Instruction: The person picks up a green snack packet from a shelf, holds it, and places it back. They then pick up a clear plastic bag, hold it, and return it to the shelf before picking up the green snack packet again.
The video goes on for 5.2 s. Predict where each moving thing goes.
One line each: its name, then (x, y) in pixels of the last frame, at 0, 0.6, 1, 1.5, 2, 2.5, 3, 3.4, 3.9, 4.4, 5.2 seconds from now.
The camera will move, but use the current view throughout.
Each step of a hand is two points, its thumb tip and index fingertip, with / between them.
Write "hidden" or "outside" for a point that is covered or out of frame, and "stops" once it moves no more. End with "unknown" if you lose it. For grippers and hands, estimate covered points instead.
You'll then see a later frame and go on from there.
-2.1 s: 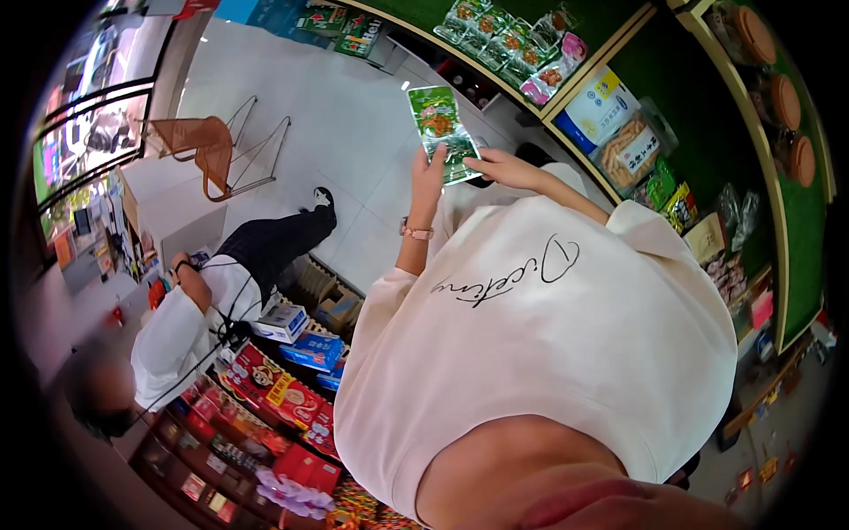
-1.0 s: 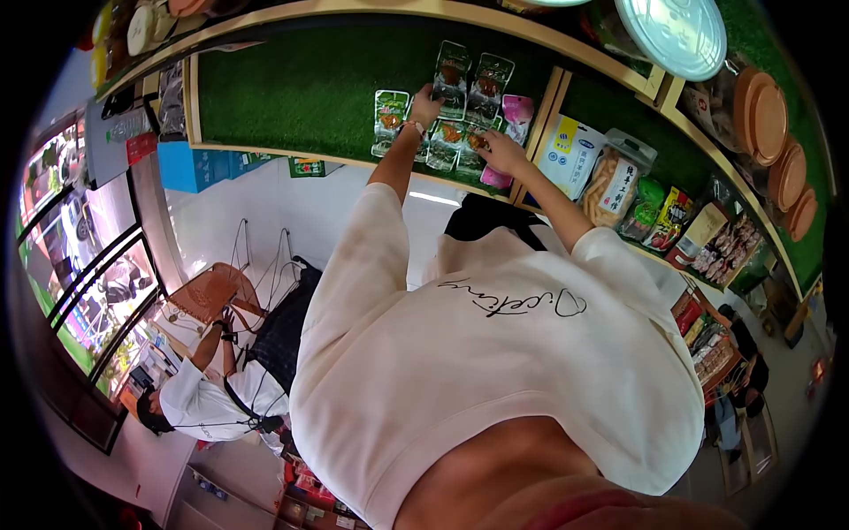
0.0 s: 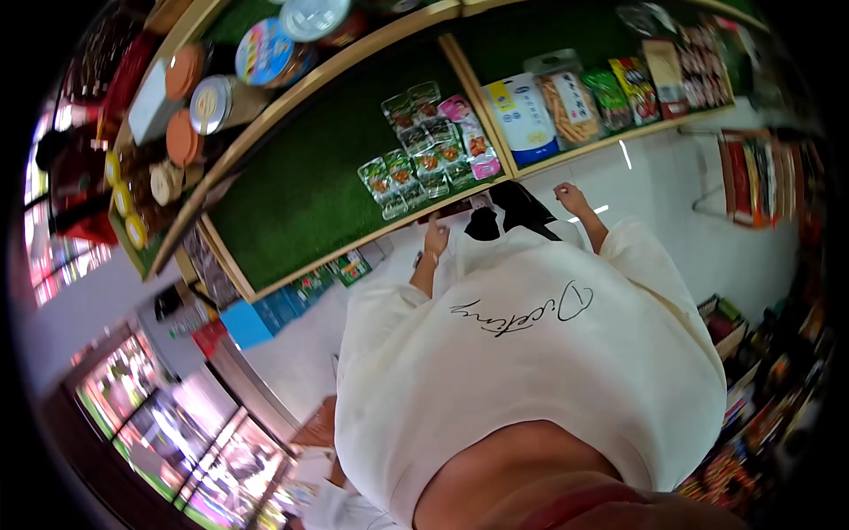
left hand: (447, 229)/(440, 215) (477, 221)/(473, 226) (597, 189)/(596, 188) (639, 185)/(638, 186) (698, 125)/(697, 127) (706, 102)/(706, 104) (737, 81)/(736, 81) (739, 68)/(736, 64) (751, 79)/(754, 77) (738, 67)/(727, 51) (731, 70)/(728, 71)
right hand: (555, 190)/(556, 190) (595, 253)/(592, 253) (638, 275)/(634, 274) (646, 271)/(643, 271) (698, 226)/(694, 227) (734, 167)/(730, 166) (747, 133)/(743, 133) (740, 80)/(731, 78) (752, 76)/(744, 73) (754, 81)/(753, 80) (736, 74)/(732, 78)

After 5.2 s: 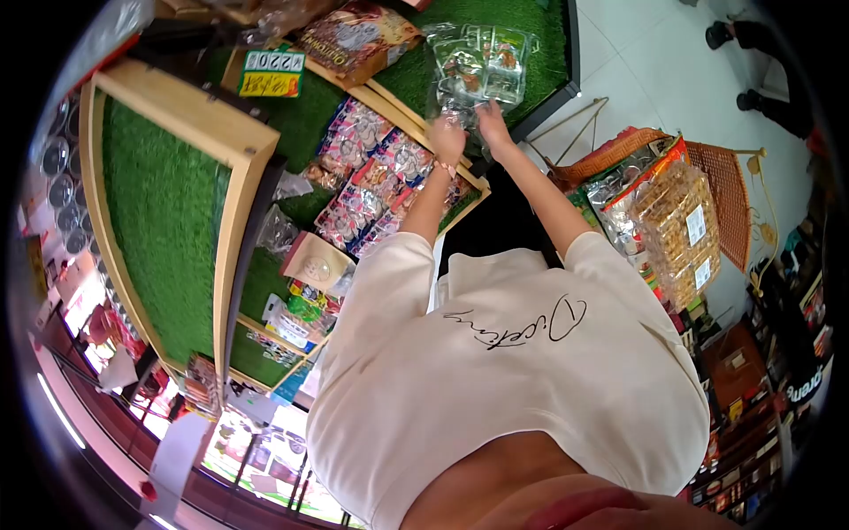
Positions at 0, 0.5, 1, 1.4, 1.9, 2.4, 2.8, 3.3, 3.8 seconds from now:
green snack packet: (455, 109) (418, 267) (362, 431) (363, 456) (333, 452) (316, 457) (310, 462) (301, 458) (279, 443)
left hand: (456, 116)/(455, 117) (431, 256)/(436, 256) (386, 396)/(389, 386) (379, 425)/(381, 415) (351, 425)/(352, 416) (333, 430)/(333, 424) (324, 439)/(324, 434) (314, 441)/(314, 437) (294, 428)/(294, 424)
right hand: (478, 105)/(490, 103) (445, 241)/(445, 240) (373, 395)/(374, 384) (375, 424)/(381, 414) (346, 427)/(352, 419) (325, 440)/(324, 429) (318, 444)/(320, 436) (312, 438)/(314, 433) (291, 428)/(294, 422)

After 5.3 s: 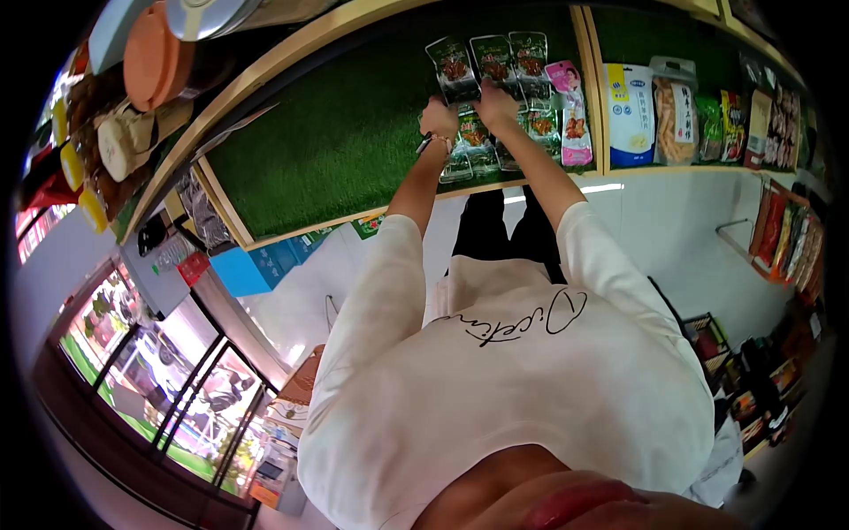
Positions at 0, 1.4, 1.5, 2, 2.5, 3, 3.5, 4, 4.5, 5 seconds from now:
left hand: (455, 107)/(439, 102) (630, 184)/(624, 184) (654, 188)/(649, 184) (682, 215)/(676, 211) (739, 185)/(734, 183) (764, 180)/(761, 178) (798, 179)/(795, 176) (812, 162)/(815, 159) (803, 148)/(802, 141) (807, 148)/(806, 144)
right hand: (475, 101)/(488, 89) (637, 293)/(634, 291) (653, 300)/(650, 298) (642, 298)/(642, 295) (712, 272)/(708, 270) (760, 236)/(757, 234) (780, 210)/(777, 209) (811, 178)/(810, 174) (809, 173)/(807, 168) (811, 173)/(808, 168)

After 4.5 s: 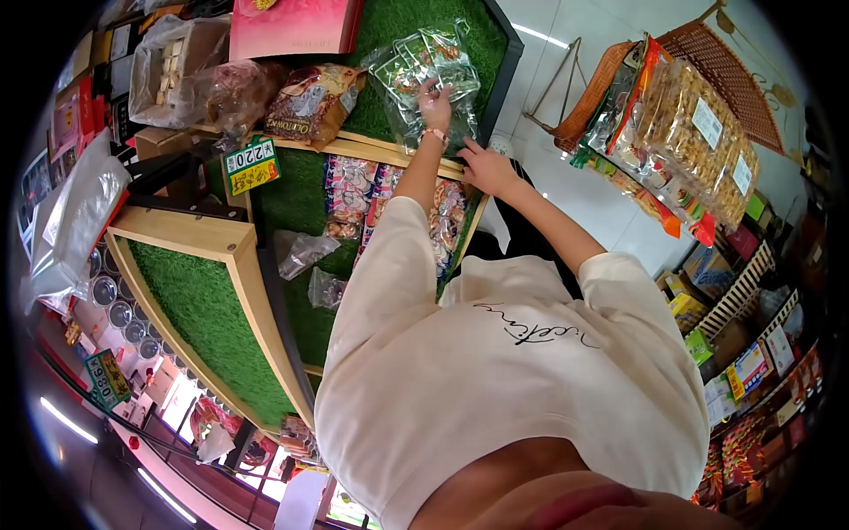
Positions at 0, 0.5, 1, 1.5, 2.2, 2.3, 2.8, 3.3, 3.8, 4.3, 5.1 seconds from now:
green snack packet: (427, 82) (418, 127) (445, 223) (421, 383) (456, 472) (457, 475) (436, 475) (408, 474) (414, 475) (426, 480) (395, 467)
left hand: (450, 87)/(437, 81) (420, 142)/(416, 137) (456, 248)/(450, 236) (447, 385)/(447, 372) (467, 467)/(465, 460) (467, 468)/(465, 463) (443, 471)/(441, 466) (413, 472)/(412, 467) (417, 473)/(417, 468) (430, 476)/(429, 473) (399, 464)/(399, 461)
right hand: (470, 170)/(465, 157) (470, 160)/(466, 150) (466, 222)/(473, 231) (443, 387)/(444, 380) (467, 474)/(472, 466) (468, 478)/(470, 470) (443, 472)/(447, 467) (411, 473)/(415, 468) (415, 475)/(418, 468) (428, 480)/(431, 476) (398, 469)/(401, 464)

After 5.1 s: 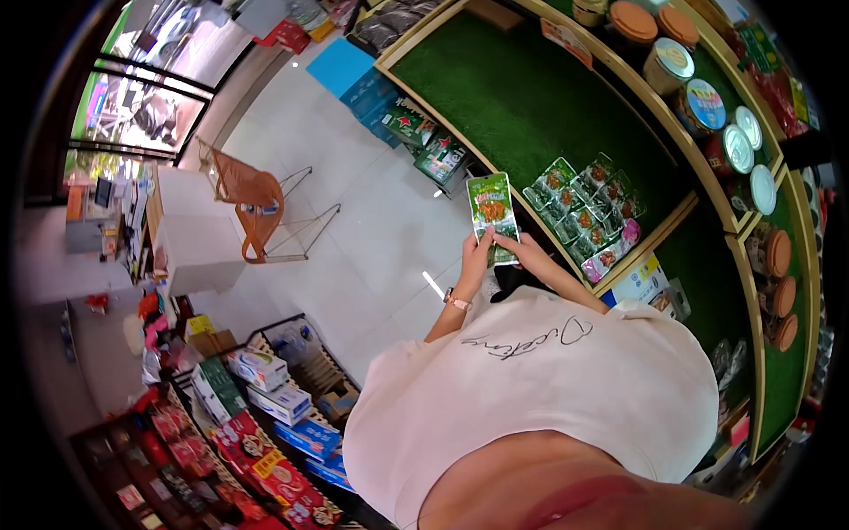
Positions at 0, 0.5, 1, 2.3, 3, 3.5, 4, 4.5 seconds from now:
green snack packet: (494, 217) (543, 127) (562, 147) (589, 156) hidden hidden hidden hidden
left hand: (490, 230)/(498, 233) (535, 150)/(539, 151) (547, 159)/(548, 159) (520, 194)/(512, 190) (556, 332)/(553, 328) (557, 332)/(557, 326) (615, 403)/(612, 399) (624, 425)/(623, 418)
right hand: (498, 237)/(493, 239) (546, 146)/(537, 152) (556, 160)/(551, 170) (532, 304)/(533, 306) (459, 409)/(456, 408) (475, 417)/(472, 416) (542, 461)/(540, 459) (534, 457)/(530, 455)

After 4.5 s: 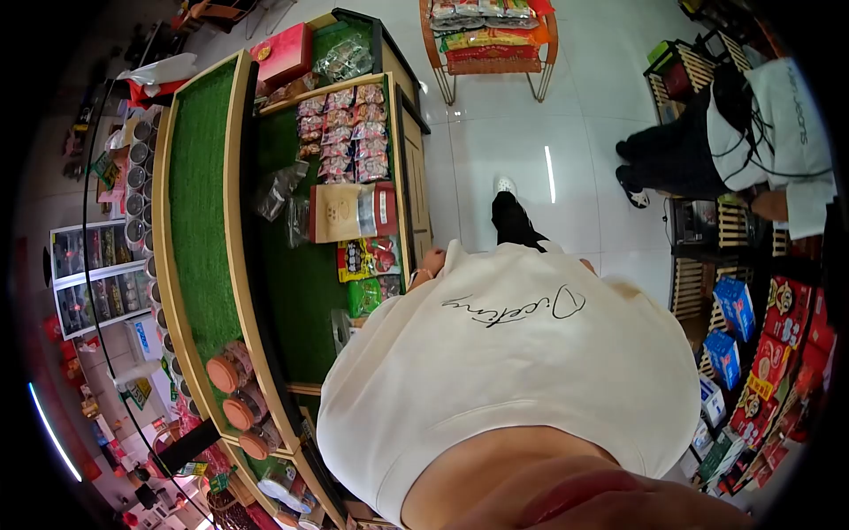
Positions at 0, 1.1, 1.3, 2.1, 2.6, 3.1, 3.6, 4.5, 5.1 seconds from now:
green snack packet: hidden hidden hidden hidden (340, 61) (337, 63) (350, 58) (423, 167) (505, 270)
left hand: (446, 251)/(445, 252) (411, 121)/(415, 125) (382, 84)/(386, 86) (345, 60)/(339, 63) (357, 49)/(355, 62) (337, 70)/(345, 71) (352, 62)/(363, 63) (444, 141)/(444, 144) (516, 238)/(511, 236)
right hand: (570, 260)/(573, 260) (498, 85)/(501, 90) (466, 58)/(470, 63) (361, 53)/(358, 48) (358, 44)/(357, 47) (356, 47)/(357, 54) (355, 55)/(366, 58) (435, 140)/(445, 145) (511, 238)/(517, 238)

